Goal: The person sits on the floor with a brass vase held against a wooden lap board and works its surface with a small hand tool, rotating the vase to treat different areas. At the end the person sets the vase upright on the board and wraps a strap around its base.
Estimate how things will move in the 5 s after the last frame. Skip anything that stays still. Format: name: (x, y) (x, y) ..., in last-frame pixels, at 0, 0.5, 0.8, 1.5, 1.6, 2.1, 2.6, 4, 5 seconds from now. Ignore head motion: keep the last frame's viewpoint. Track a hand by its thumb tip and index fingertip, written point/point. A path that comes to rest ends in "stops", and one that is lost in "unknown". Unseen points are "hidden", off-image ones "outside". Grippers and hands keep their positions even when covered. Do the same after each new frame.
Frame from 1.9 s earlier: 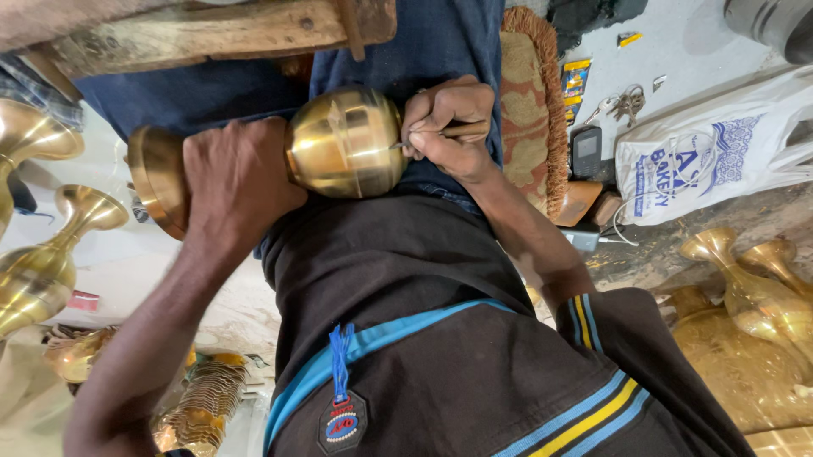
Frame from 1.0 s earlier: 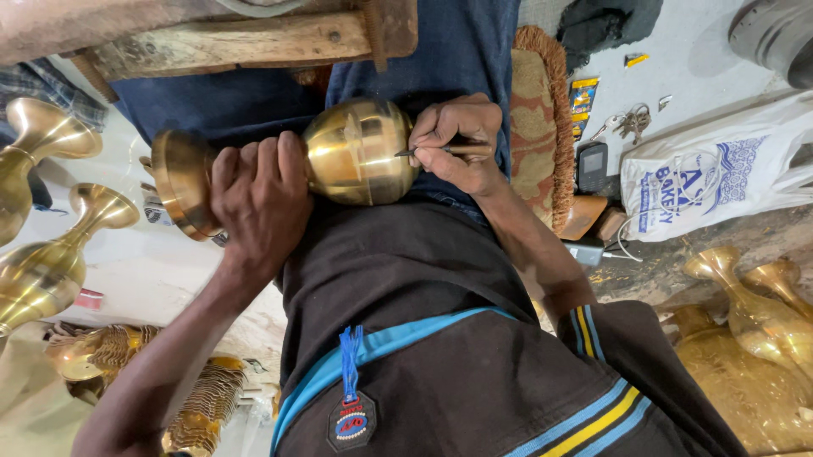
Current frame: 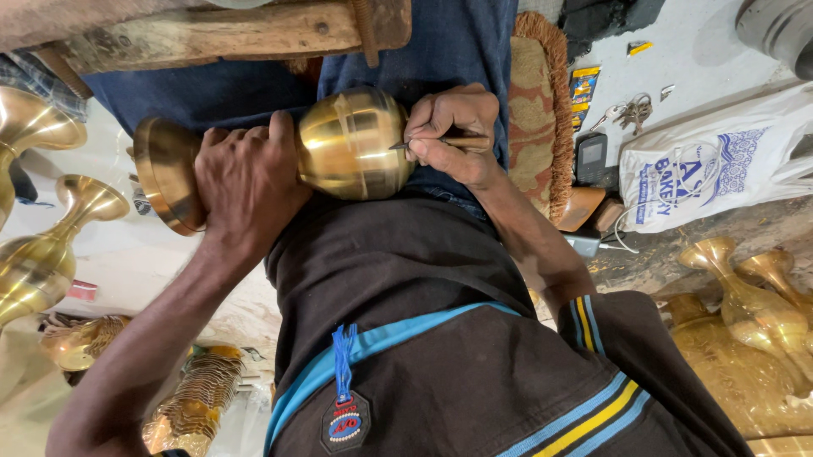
left hand: (303, 167)/(282, 144) (293, 186)/(277, 148) (289, 158)/(280, 145) (295, 173)/(284, 147) (293, 181)/(279, 151) (284, 141)/(280, 146) (302, 161)/(284, 139) (294, 178)/(283, 145) (303, 162)/(286, 131)
right hand: (399, 131)/(417, 139) (399, 133)/(418, 141) (396, 128)/(417, 137) (398, 125)/(412, 132) (398, 128)/(414, 134) (398, 122)/(409, 134) (398, 122)/(415, 131) (397, 120)/(410, 130) (399, 112)/(415, 125)

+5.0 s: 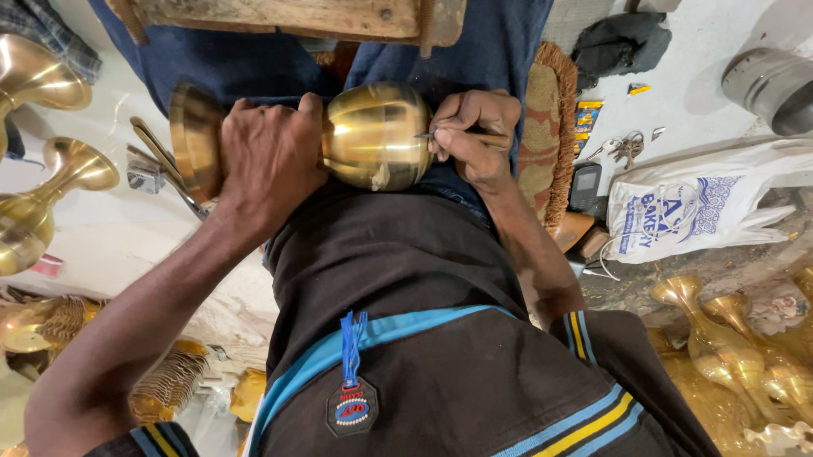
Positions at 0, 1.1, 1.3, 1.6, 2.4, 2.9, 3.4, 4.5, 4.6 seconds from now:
brass vase: (352, 137) (353, 140) (350, 139) (350, 137) (353, 137) (361, 132) (182, 136) outside outside
left hand: (318, 155)/(308, 122) (317, 125)/(307, 121) (309, 167)/(302, 138) (309, 162)/(298, 132) (312, 159)/(305, 126) (321, 143)/(312, 122) (288, 181)/(265, 148) outside outside
right hand: (430, 115)/(441, 130) (427, 112)/(440, 128) (428, 114)/(440, 129) (428, 111)/(435, 125) (430, 114)/(440, 126) (512, 54)/(515, 35) (549, 50)/outside outside outside

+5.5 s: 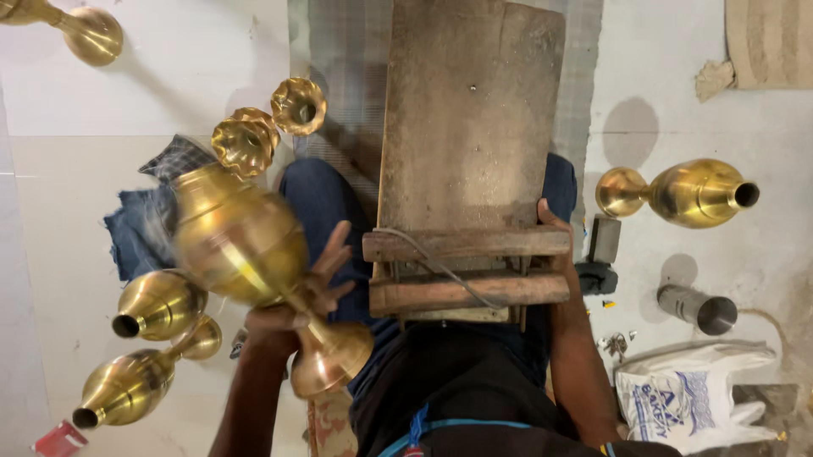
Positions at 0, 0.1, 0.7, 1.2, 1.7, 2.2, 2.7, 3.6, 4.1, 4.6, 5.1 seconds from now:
brass vase: (254, 258) (214, 292) (414, 314) (428, 288) (431, 289) (443, 289) (434, 286) stops
wooden-handled engraving tool: hidden hidden (584, 332) (594, 338) (569, 320) (541, 300) (557, 299) (523, 319) (511, 325) (535, 319) (515, 322)
wooden lap board: (470, 152) (469, 154) (464, 185) stops
left hand: (302, 304)/(318, 285) (291, 345)/(295, 334) (489, 288)/(489, 270) (499, 384)/(513, 354) (353, 300)/(356, 252) (377, 298)/(379, 259) (374, 291)/(381, 256) (351, 296)/(357, 260) (352, 288)/(361, 267) (348, 292)/(360, 265) (356, 298)/(363, 262)
right hand: (544, 190)/(516, 196) (546, 201)/(530, 192) (539, 301)/(561, 279) (548, 301)/(574, 276) (597, 353)/(508, 337) (515, 296)/(523, 288) (540, 295)/(542, 289) (494, 305)/(507, 315) (482, 315)/(496, 320) (513, 310)/(517, 306) (487, 315)/(501, 316)

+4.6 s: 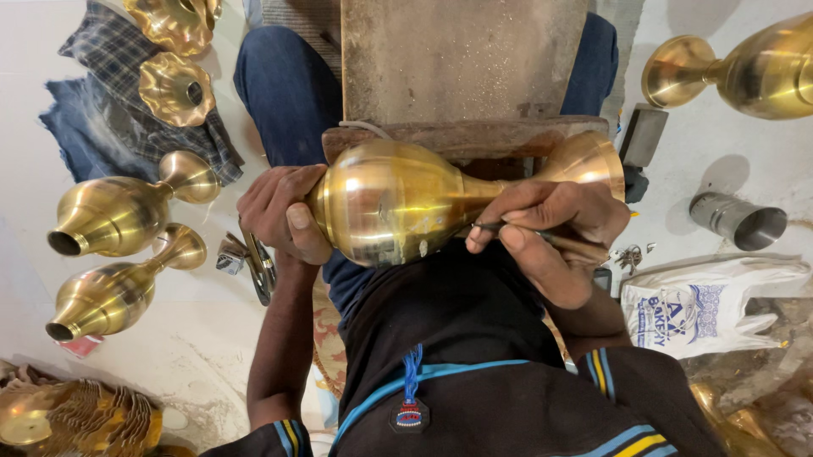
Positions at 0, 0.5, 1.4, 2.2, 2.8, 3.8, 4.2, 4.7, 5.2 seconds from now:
wooden-handled engraving tool: (540, 237) (513, 240) stops
left hand: (298, 200)/(322, 166) (307, 209)/(321, 161) (316, 194)/(327, 152) (313, 189)/(329, 159) (310, 177)/(331, 168) (310, 183)/(330, 161) (310, 160)/(322, 196) (310, 195)/(324, 158) (307, 161)/(320, 196)
right hand: (512, 224)/(516, 221) (478, 230)/(495, 232) (481, 217)/(500, 226) (476, 225)/(500, 233) (476, 227)/(506, 235) (480, 221)/(507, 231) (479, 223)/(517, 232) (478, 218)/(505, 230) (478, 220)/(506, 231)

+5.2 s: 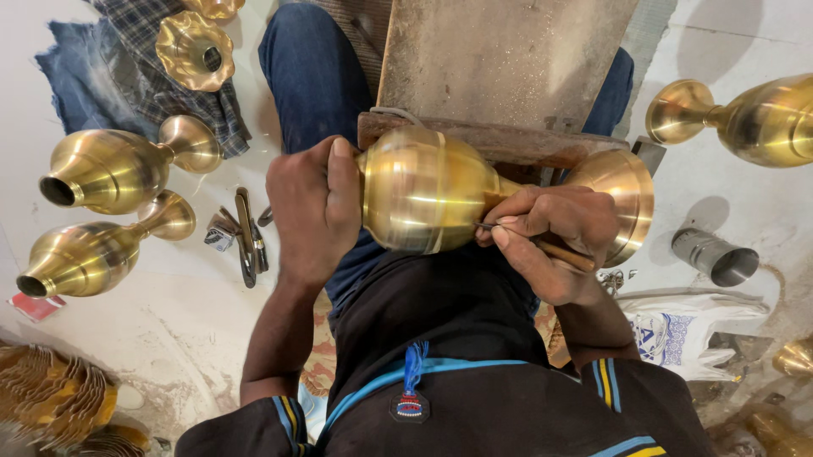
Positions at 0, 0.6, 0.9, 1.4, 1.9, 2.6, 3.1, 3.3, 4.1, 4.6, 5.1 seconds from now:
wooden-handled engraving tool: (537, 245) (577, 220) (537, 231) (535, 233) (534, 235) (536, 232) (538, 234) (538, 230) (542, 224) (543, 210) (539, 222)
left hand: (341, 143)/(343, 181) (337, 173)/(352, 134) (344, 175)/(359, 142) (340, 160)/(357, 152) (340, 140)/(337, 179) (338, 146)/(353, 158) (345, 182)/(361, 135) (340, 170)/(356, 138) (344, 172)/(362, 130) (341, 155)/(361, 151) (342, 174)/(357, 141)
right hand: (502, 223)/(527, 237) (556, 208)/(577, 202) (501, 208)/(516, 224) (503, 213)/(525, 229) (499, 215)/(519, 228) (503, 214)/(524, 229) (505, 216)/(523, 230) (506, 214)/(529, 223) (508, 204)/(524, 217) (510, 194)/(523, 206) (507, 201)/(519, 218)

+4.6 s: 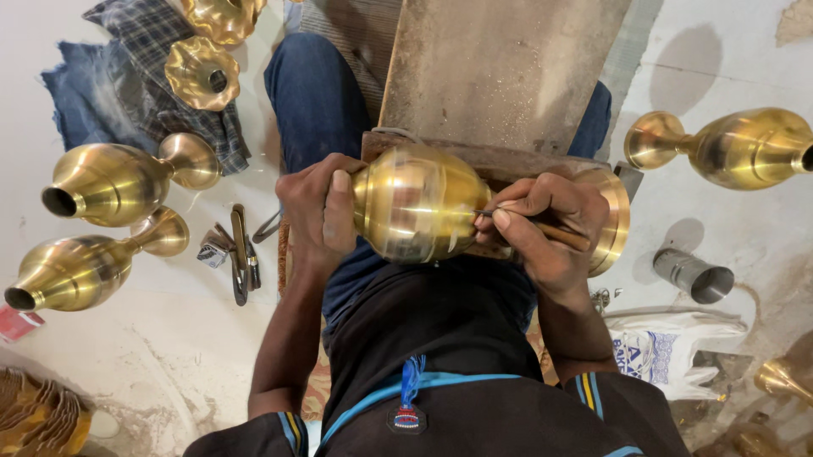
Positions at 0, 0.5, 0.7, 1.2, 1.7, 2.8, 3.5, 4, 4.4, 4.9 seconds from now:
wooden-handled engraving tool: (533, 226) (530, 237) (530, 240) (532, 241) (530, 239) (528, 247) stops
left hand: (346, 172)/(362, 170) (346, 190)/(360, 160) (344, 183)/(360, 166) (345, 161)/(349, 197) (354, 186)/(362, 163) (346, 178)/(363, 168) (350, 192)/(363, 153) (348, 164)/(359, 178) (353, 170)/(363, 159) (346, 168)/(362, 167)
right hand: (503, 210)/(515, 223) (500, 217)/(511, 233) (501, 222)/(515, 239) (503, 223)/(520, 236) (498, 219)/(511, 235) (496, 231)/(520, 244) (492, 231)/(518, 245) (492, 230)/(514, 245) (494, 224)/(509, 241) (491, 226)/(519, 240)

